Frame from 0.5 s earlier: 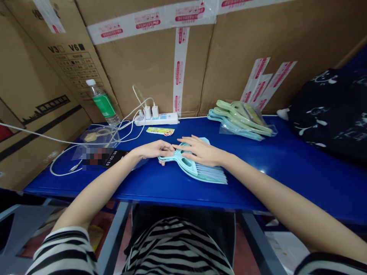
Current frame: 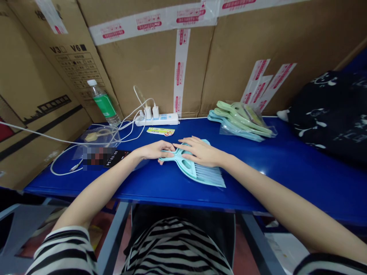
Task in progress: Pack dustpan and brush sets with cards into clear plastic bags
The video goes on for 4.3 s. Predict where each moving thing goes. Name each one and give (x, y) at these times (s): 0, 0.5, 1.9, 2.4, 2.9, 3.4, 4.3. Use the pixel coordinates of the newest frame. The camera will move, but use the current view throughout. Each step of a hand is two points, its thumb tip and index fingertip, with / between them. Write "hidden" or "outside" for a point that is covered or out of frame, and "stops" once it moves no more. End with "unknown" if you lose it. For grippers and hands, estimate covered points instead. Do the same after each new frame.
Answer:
yellow-green printed card: (161, 131) (161, 131) (196, 158) (200, 164) stops
left hand: (178, 159)/(173, 157) (169, 139)/(168, 144) (190, 180)/(198, 182) (190, 181)/(200, 183) (191, 182)/(196, 185) (191, 182)/(195, 184) (193, 187)/(196, 186)
right hand: (179, 157)/(170, 148) (180, 157)/(171, 146) (189, 145)/(185, 144) (190, 147)/(186, 145) (193, 147)/(189, 145) stops

